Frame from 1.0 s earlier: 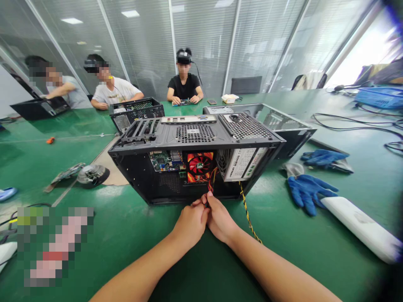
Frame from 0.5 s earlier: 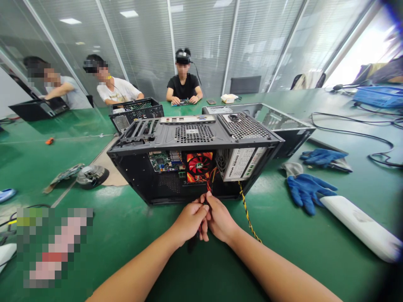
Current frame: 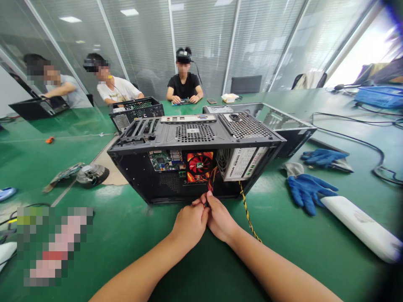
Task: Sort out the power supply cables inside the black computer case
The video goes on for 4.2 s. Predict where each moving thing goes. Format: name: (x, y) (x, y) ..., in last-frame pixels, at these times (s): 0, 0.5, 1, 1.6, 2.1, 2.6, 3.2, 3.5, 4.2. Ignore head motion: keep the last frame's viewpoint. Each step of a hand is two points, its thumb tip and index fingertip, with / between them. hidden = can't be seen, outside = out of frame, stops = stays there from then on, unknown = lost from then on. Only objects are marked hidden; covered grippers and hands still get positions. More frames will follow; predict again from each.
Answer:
left hand: (206, 209)/(205, 212) (205, 210)/(205, 211) (210, 203)/(209, 218) (207, 208)/(206, 221) (206, 209)/(206, 212) (209, 203)/(208, 218) (206, 209)/(205, 216) (207, 208)/(208, 221) (206, 209)/(205, 213)

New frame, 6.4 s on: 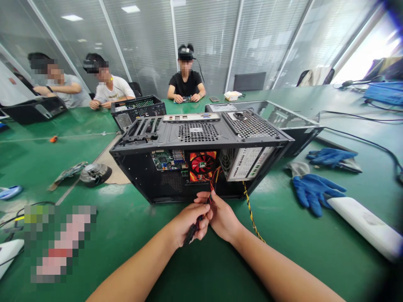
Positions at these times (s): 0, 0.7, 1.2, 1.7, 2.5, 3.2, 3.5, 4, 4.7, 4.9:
left hand: (210, 204)/(210, 216) (212, 209)/(211, 221) (214, 206)/(212, 219) (214, 206)/(212, 219) (215, 211)/(212, 221) (212, 208)/(209, 221) (209, 210)/(207, 217) (213, 207)/(210, 220) (208, 209)/(209, 218) (207, 209)/(206, 213)

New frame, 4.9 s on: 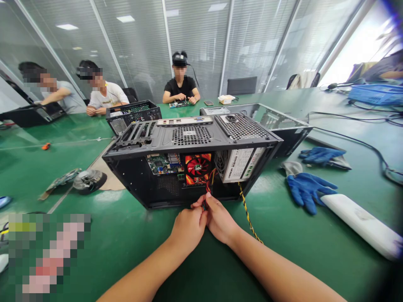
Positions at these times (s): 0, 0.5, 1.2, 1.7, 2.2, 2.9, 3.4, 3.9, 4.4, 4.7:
multicolored power cable bundle with black connector: (205, 206) (205, 206) (204, 211) (204, 213) (205, 215) (208, 209) (208, 207) stops
left hand: (204, 212)/(203, 216) (206, 210)/(207, 222) (206, 200)/(210, 207) (206, 203)/(211, 209) (209, 205)/(211, 209) (213, 211)/(212, 215) (211, 210)/(210, 216) (210, 209)/(211, 216) (207, 211)/(206, 222) (208, 209)/(205, 221)

